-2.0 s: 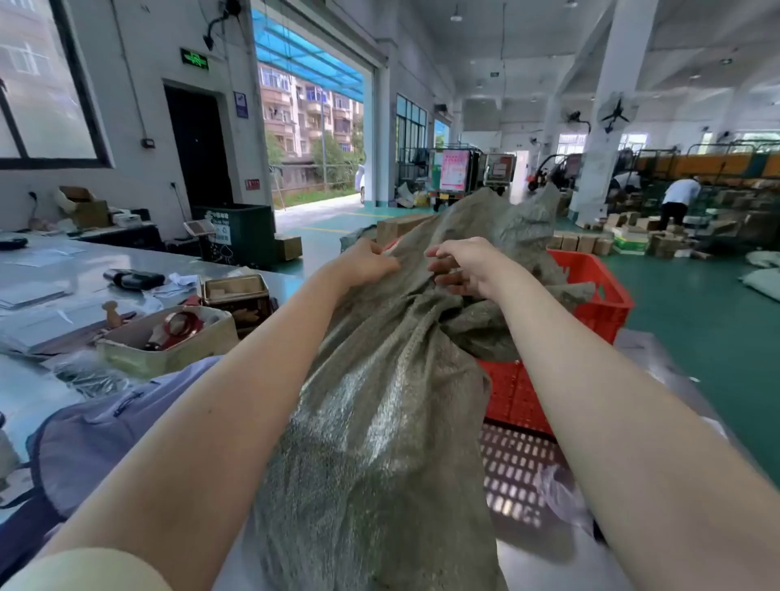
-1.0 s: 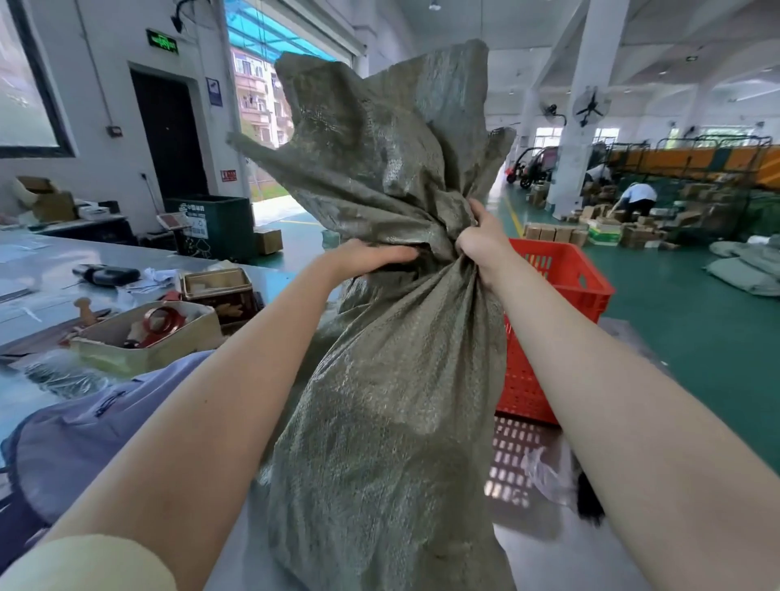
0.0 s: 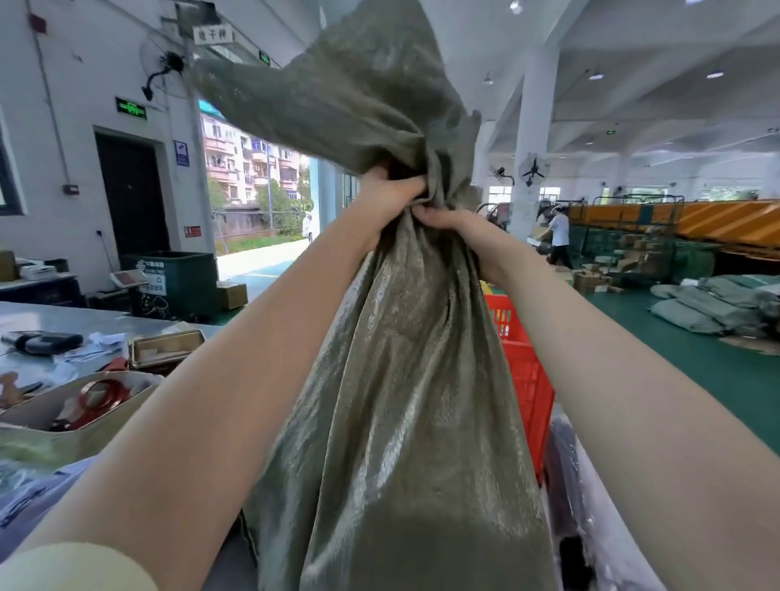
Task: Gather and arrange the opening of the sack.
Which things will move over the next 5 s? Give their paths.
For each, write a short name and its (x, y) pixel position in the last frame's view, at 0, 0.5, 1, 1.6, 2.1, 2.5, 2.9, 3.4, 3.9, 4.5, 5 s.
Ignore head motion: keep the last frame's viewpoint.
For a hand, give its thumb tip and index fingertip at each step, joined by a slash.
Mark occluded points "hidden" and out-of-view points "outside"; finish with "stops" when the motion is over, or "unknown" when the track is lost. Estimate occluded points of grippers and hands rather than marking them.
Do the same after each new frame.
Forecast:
gray-green woven sack: (402, 372) (430, 352) (450, 353) (455, 340) (440, 338) (446, 329) (442, 325) (456, 333) (460, 369) (444, 409) (459, 434)
left hand: (437, 183)/(421, 170) (407, 183)/(385, 195) (433, 187)/(427, 192) (469, 104)/(485, 115) (419, 173)/(406, 180) (421, 97)/(435, 97) (401, 106)/(402, 79) (474, 200)/(455, 180) (494, 206)/(468, 191) (470, 309)/(464, 300) (457, 326)/(447, 317)
right hand: (411, 219)/(401, 222) (474, 215)/(455, 213) (485, 207)/(474, 211) (454, 172)/(452, 160) (483, 168)/(484, 170) (472, 139)/(476, 155) (454, 165)/(440, 161) (451, 146)/(439, 142) (421, 252)/(421, 246) (412, 261)/(421, 259) (438, 323)/(435, 338)

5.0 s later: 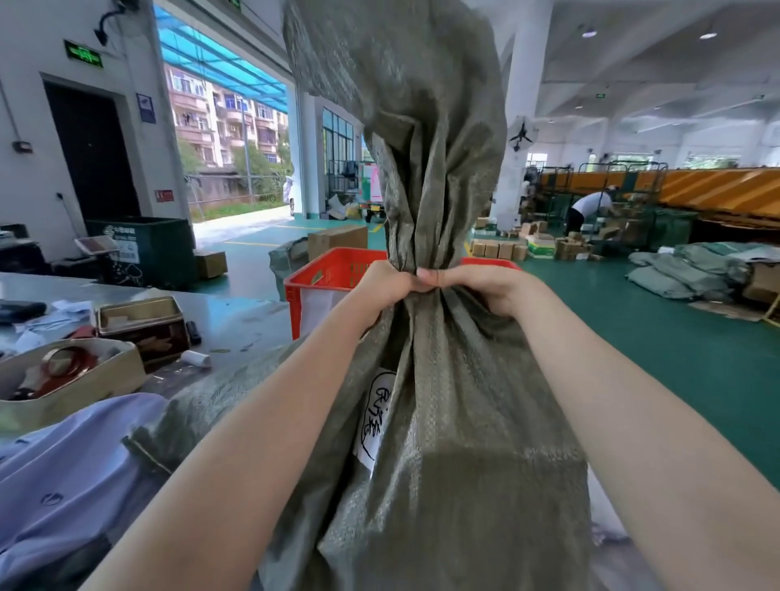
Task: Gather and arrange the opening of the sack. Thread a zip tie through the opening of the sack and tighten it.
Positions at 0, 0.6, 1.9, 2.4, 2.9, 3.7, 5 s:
gray-green woven sack: (433, 390) (417, 424) (351, 422) (402, 417) (407, 443) (457, 460) (471, 469)
left hand: (433, 282)/(423, 274) (440, 287)/(407, 277) (401, 349)/(401, 335) unknown
right hand: (413, 278)/(409, 293) (393, 303)/(401, 291) (441, 308)/(432, 324) (554, 391)/(547, 394) (579, 492)/(565, 486) (664, 509)/(654, 506) (701, 567)/(693, 552)

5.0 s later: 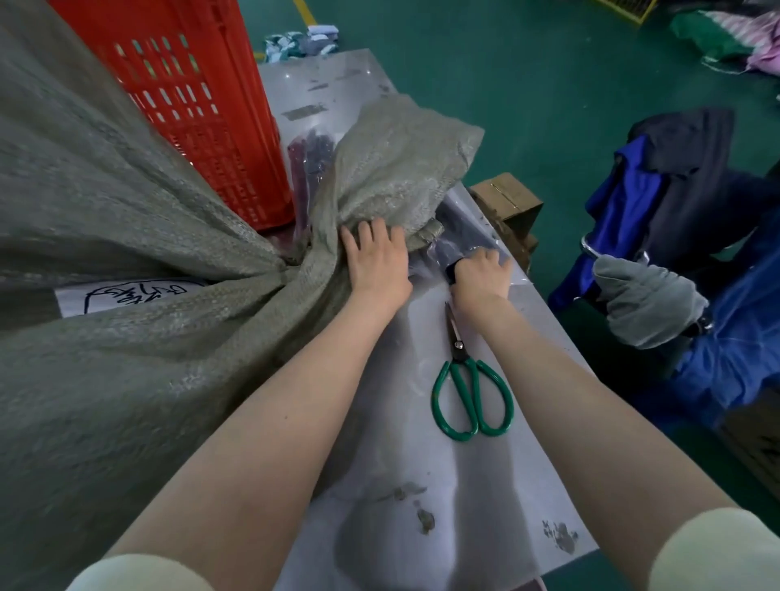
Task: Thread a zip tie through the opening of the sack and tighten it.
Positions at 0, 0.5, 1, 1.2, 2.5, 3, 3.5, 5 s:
gray-green woven sack: (158, 311) (150, 327) (150, 327) (150, 327) (20, 354) outside outside outside
black zip tie: hidden hidden (446, 300) (428, 328) (336, 379) (339, 360) (343, 355) (330, 298)
left hand: (396, 270)/(388, 236) (441, 280)/(439, 287) (430, 335)/(433, 324) (410, 370)/(419, 359) (290, 272)/(289, 267) (294, 322)/(301, 325) (308, 327)/(277, 245) (281, 292)/(299, 306)
right hand: (462, 283)/(461, 270) (454, 299)/(458, 320) (458, 324)/(439, 344) (426, 321)/(414, 323) (328, 356)/(316, 341) (333, 334)/(309, 331) (347, 333)/(349, 322) (320, 295)/(300, 305)

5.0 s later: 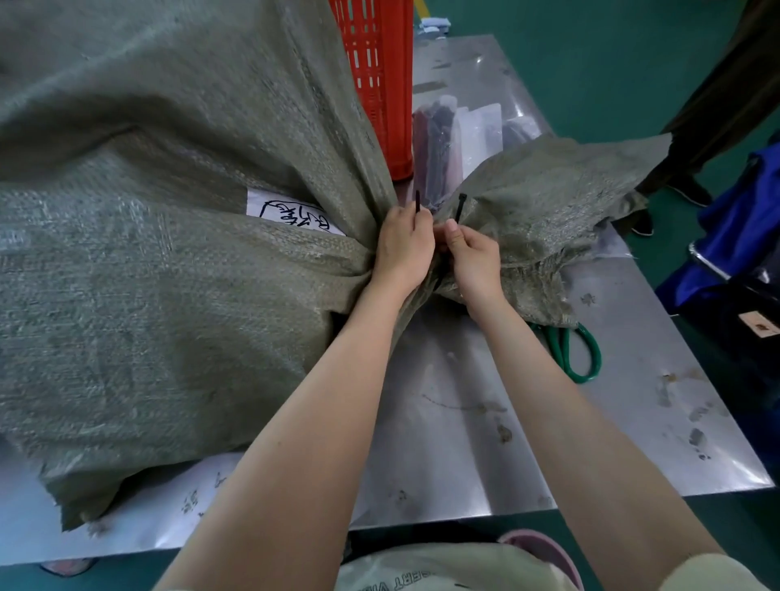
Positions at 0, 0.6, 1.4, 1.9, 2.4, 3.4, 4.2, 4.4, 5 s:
gray-green woven sack: (201, 232) (212, 225) (215, 225) (219, 226) (225, 223) (220, 227) stops
black zip tie: (455, 225) (462, 224) (445, 257) (445, 258) (447, 267) (442, 269) (445, 266) (448, 266) (446, 273)
left hand: (419, 211)/(426, 230) (448, 212)/(455, 238) (444, 237)/(433, 238) (441, 245)/(431, 245) (438, 254)/(434, 253) (439, 250)/(436, 250) (439, 249)/(434, 251) (441, 251)/(435, 253) (441, 256)/(432, 259)
right hand: (446, 223)/(426, 230) (452, 233)/(447, 223) (446, 263)/(448, 252) (446, 267)/(450, 246) (446, 276)/(450, 268) (447, 274)/(459, 273) (448, 272)/(449, 260) (452, 274)/(449, 261) (447, 280)/(449, 272)

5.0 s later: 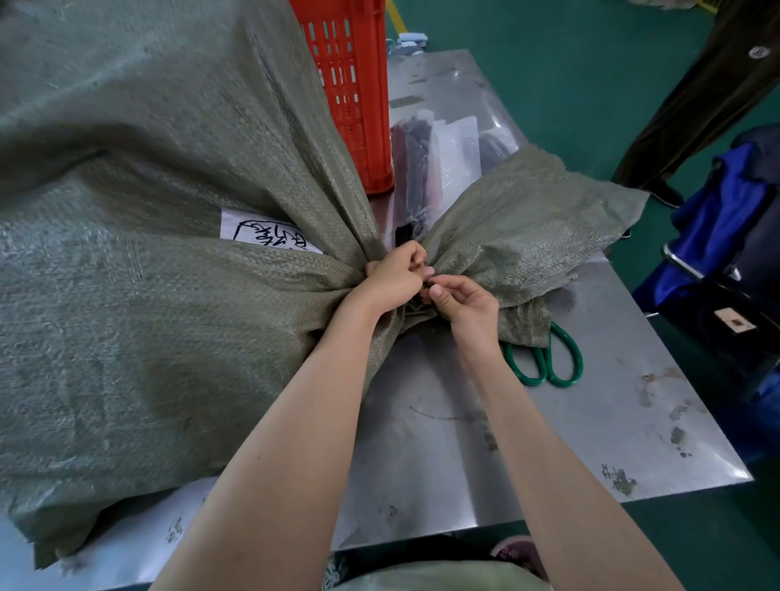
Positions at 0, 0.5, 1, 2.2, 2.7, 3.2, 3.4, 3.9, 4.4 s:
black zip tie: (428, 284) (428, 282) (427, 285) (421, 292) (416, 301) (408, 291) (408, 292) (408, 299) (408, 309)
left hand: (422, 268)/(413, 271) (421, 265)/(413, 270) (419, 270)/(412, 275) (418, 274)/(413, 275) (411, 286)/(417, 288) (409, 274)/(417, 274) (407, 279)/(417, 269) (413, 287)/(419, 273) (400, 301)/(426, 296)
right hand: (429, 291)/(429, 283) (428, 289)/(429, 280) (426, 290)/(426, 281) (420, 290)/(417, 294) (415, 306)/(406, 313) (404, 290)/(398, 307) (404, 296)/(402, 312) (405, 304)/(404, 312) (406, 302)/(402, 303)

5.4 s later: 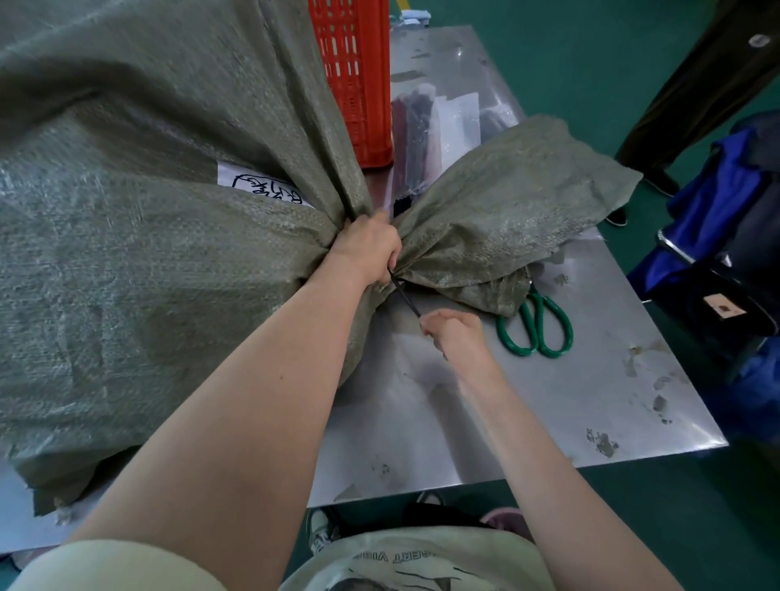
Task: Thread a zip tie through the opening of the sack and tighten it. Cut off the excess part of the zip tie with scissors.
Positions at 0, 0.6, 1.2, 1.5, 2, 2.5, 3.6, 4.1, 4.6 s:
gray-green woven sack: (189, 213) (187, 214) (199, 213) (191, 216) (200, 218) (211, 218) (242, 225) (246, 219) (235, 223)
black zip tie: (406, 297) (397, 312) (408, 307) (408, 328) (429, 343) (422, 349) (430, 349) (408, 341) (418, 344)
green-handled scissors: (533, 312) (533, 312) (533, 312) (533, 312) (533, 312) (545, 314) (526, 361) (517, 377) (493, 347)
left hand: (388, 275)/(393, 269) (381, 268)/(391, 267) (383, 268)/(393, 267) (382, 266)/(395, 266) (386, 263)/(393, 265) (390, 268)/(399, 251) (408, 266)/(394, 264) (400, 269)/(399, 256) (391, 274)/(386, 273)
right hand: (423, 327)/(423, 333) (386, 293)/(380, 304) (416, 318)/(418, 338) (390, 288)/(393, 311) (409, 312)/(401, 314) (500, 311)/(503, 305) (503, 357)/(524, 370) (495, 371)/(520, 387) (464, 336)/(478, 347)

